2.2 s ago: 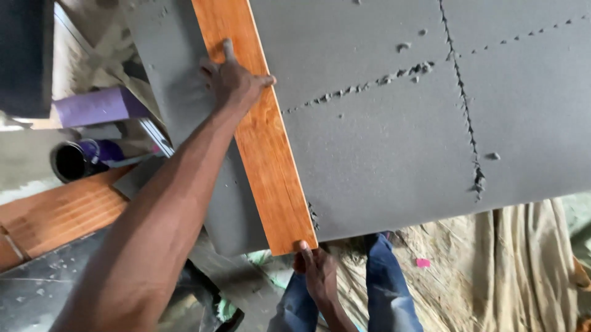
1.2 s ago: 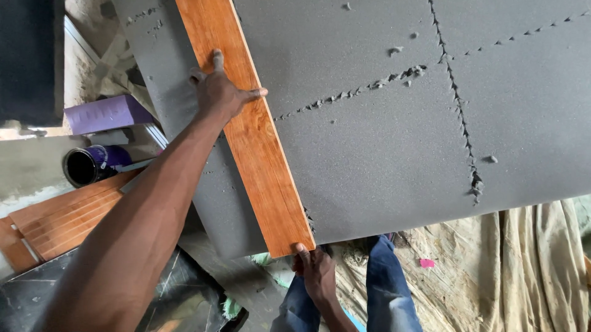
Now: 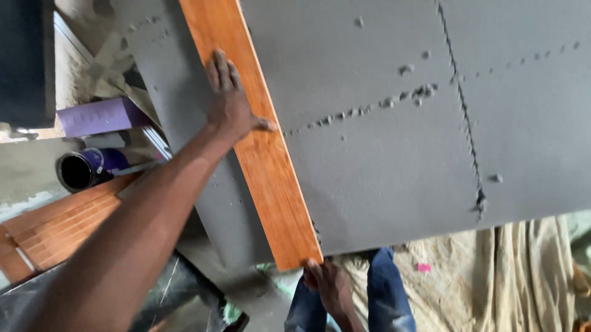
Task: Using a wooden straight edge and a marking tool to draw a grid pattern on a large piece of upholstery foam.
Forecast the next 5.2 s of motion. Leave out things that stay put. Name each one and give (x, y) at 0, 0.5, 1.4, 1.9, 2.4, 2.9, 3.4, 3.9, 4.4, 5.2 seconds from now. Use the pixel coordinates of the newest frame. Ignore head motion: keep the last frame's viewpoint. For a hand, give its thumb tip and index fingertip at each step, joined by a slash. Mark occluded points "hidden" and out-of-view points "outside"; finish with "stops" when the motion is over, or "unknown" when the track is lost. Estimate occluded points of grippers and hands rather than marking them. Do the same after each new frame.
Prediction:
orange wooden plank: (240, 101) (233, 87) (233, 86) (240, 105) (246, 108) (236, 112) (231, 107) (236, 102) (239, 103) (243, 103)
thin metal marking tool: hidden hidden hidden hidden hidden hidden hidden (352, 262) (309, 268) hidden
left hand: (279, 129)/(229, 59) (274, 125)/(231, 53) (259, 111)/(226, 49) (269, 118)/(231, 53) (275, 130)/(239, 57) (273, 131)/(231, 55) (264, 119)/(230, 56) (273, 123)/(233, 50) (274, 127)/(231, 48) (272, 116)/(232, 41)
right hand: (311, 262)/(310, 284) (291, 152)/(294, 151) unknown

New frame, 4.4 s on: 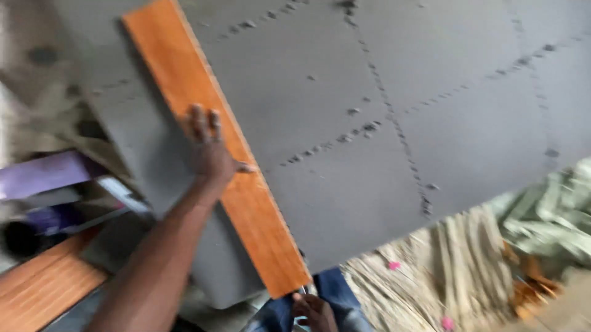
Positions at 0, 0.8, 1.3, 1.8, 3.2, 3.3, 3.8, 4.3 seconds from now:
orange wooden plank: (222, 155) (230, 157) (216, 141) (176, 102) (184, 70) (182, 70) (179, 70) (177, 68)
thin metal marking tool: (302, 290) hidden hidden (267, 263) (258, 211) (259, 212) hidden hidden
left hand: (255, 171)/(211, 111) (256, 164)/(216, 108) (226, 96)/(164, 63) (174, 35)/outside (181, 10)/outside (179, 10)/outside (170, 42)/outside (174, 49)/outside

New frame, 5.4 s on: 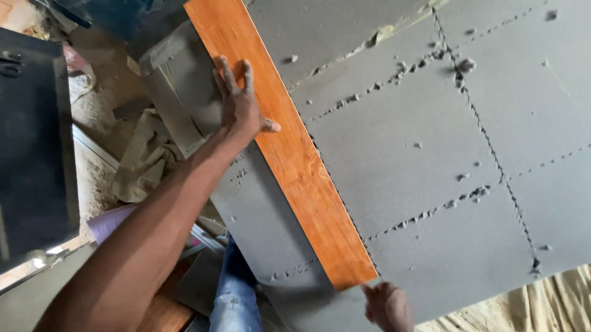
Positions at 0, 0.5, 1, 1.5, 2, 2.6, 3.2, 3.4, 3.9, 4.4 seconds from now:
orange wooden plank: (282, 143) (279, 139) (277, 134) (281, 143) (290, 153) (404, 107) (445, 50) (454, 45) (451, 50) (444, 56)
thin metal marking tool: hidden hidden hidden hidden (383, 293) (491, 278) (527, 204) (521, 199) (511, 199) (496, 200)
left hand: (283, 129)/(243, 62) (283, 130)/(244, 60) (282, 131)/(248, 62) (284, 128)/(249, 61) (295, 103)/(251, 61) (398, 8)/outside outside outside outside outside
right hand: (366, 290)/(369, 308) (265, 7)/(261, 18) unknown

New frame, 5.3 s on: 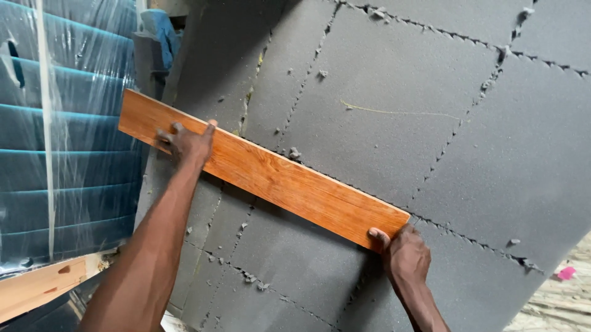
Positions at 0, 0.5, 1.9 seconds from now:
orange wooden plank: (259, 172) (256, 173) (238, 178)
left hand: (212, 123)/(189, 138) (231, 142)/(175, 130) (239, 160)/(166, 138)
right hand: (373, 230)/(405, 237) (371, 229)/(407, 241) (192, 132)/(198, 135)

